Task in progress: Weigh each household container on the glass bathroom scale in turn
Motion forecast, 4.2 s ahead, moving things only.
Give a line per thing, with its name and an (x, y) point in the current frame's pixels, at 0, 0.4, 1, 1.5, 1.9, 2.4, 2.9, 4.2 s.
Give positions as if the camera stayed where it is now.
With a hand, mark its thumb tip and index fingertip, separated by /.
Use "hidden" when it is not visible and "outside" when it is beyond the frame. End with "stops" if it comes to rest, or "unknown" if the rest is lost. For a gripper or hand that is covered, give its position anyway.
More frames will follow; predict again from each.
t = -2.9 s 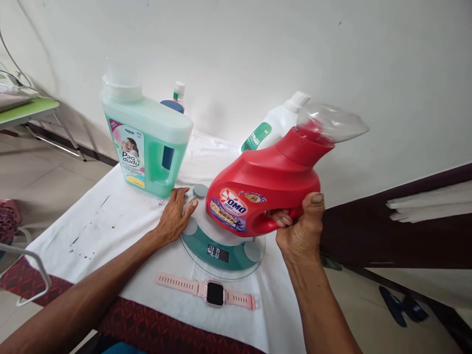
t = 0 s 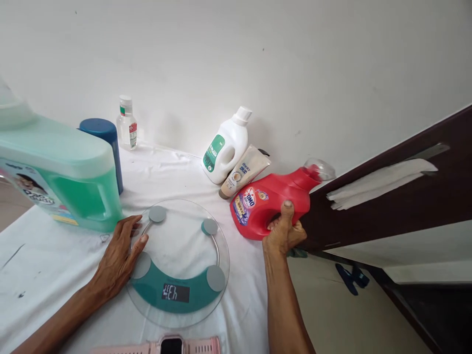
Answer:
red OMO detergent bottle: (273, 200) (266, 193) stops
small clear bottle with white cap: (127, 126) (127, 126) (127, 126) (125, 118) (135, 122) (190, 200) (195, 214) (195, 214)
right hand: (286, 200)/(279, 218) (276, 195)/(285, 205) (116, 127)/(138, 116) (115, 127)/(134, 118) (124, 132)/(138, 129) (176, 205)/(192, 193) (204, 239)/(213, 216) (239, 239)/(234, 240)

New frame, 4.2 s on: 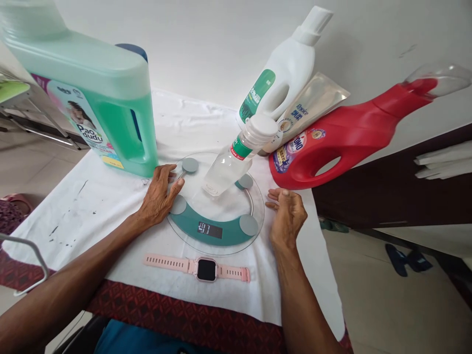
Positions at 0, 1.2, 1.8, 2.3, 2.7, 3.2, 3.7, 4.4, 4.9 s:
small clear bottle with white cap: (235, 160) (251, 106) (239, 106) stops
green Paodudu detergent jug: (100, 103) (100, 103) (100, 103) (104, 114) (179, 22) (268, 154) (280, 151) (295, 141) (295, 141)
left hand: (183, 177)/(178, 168) (179, 179)/(177, 166) (179, 179)/(177, 166) (178, 182)/(178, 165) (174, 183)/(181, 170) (172, 178)/(176, 168) (176, 178)/(176, 168) (181, 177)/(178, 168) (180, 175)/(177, 167)
right hand: (285, 190)/(275, 192) (234, 107)/(256, 102) (171, 97)/(187, 94) (82, 98)/(122, 124) unknown

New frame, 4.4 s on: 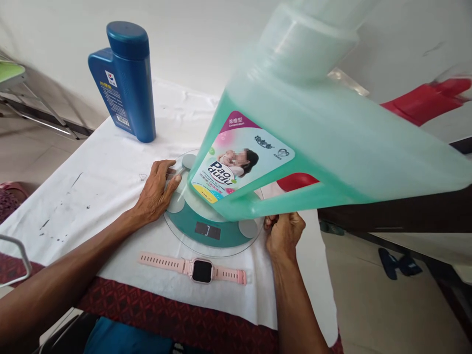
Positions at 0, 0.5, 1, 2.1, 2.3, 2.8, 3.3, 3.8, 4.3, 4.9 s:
green Paodudu detergent jug: (302, 143) (302, 143) (271, 153) (290, 101) (308, 98) stops
blue plastic bottle: (125, 87) (125, 87) (125, 87) (125, 87) (125, 87) (124, 99) (252, 123) (263, 152) (270, 167) (270, 167)
right hand: (279, 197)/(276, 218) (316, 204)/(300, 196) (378, 130)/(339, 176) (336, 86)/(331, 101) (250, 75)/(283, 55) (102, 78)/(127, 81) (237, 105)/(264, 92) unknown

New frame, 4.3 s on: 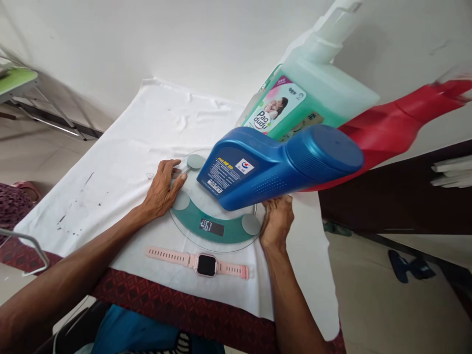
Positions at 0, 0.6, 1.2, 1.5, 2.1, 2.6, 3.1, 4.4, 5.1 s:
green Paodudu detergent jug: (310, 98) (310, 98) (310, 98) (310, 98) (310, 98) (310, 98) (310, 98) (298, 81) (281, 142)
blue plastic bottle: (269, 167) (269, 167) (269, 167) (269, 167) (315, 183) (367, 215) (337, 195) (361, 201) (361, 201)
right hand: (290, 198)/(271, 187) (288, 195)/(268, 186) (284, 195)/(267, 187) (298, 197)/(290, 175) (333, 170)/(350, 164) (389, 204)/(429, 208) (352, 196)/(419, 203) (303, 68)/(301, 103) (304, 154)/(307, 188)

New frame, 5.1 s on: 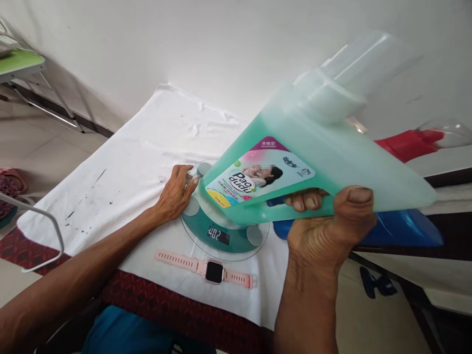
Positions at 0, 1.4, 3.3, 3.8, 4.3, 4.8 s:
small clear bottle with white cap: hidden hidden (269, 110) (273, 116) (266, 123) (263, 175)
green Paodudu detergent jug: (302, 162) (305, 157) (206, 67) stops
right hand: (340, 179)/(332, 208) (299, 233)/(285, 226) (218, 45)/(223, 63) (268, 111)/(290, 113) (258, 118)/(273, 120) (250, 183)/(266, 173)

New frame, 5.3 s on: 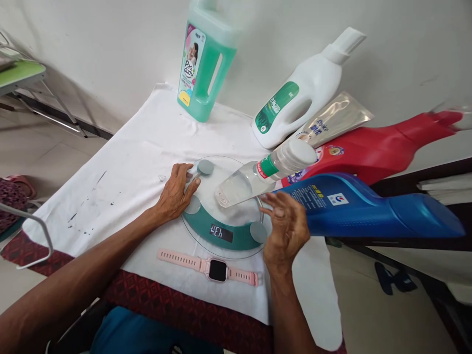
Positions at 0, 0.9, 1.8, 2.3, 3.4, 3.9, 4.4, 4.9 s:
small clear bottle with white cap: (258, 176) (258, 176) (258, 176) (262, 139) (174, 72) stops
right hand: (276, 206)/(276, 194) (284, 206)/(273, 214) (241, 197)/(270, 180) (234, 144)/(257, 144) (181, 82)/(204, 70) (292, 84)/(338, 69) (297, 85)/(329, 71) unknown

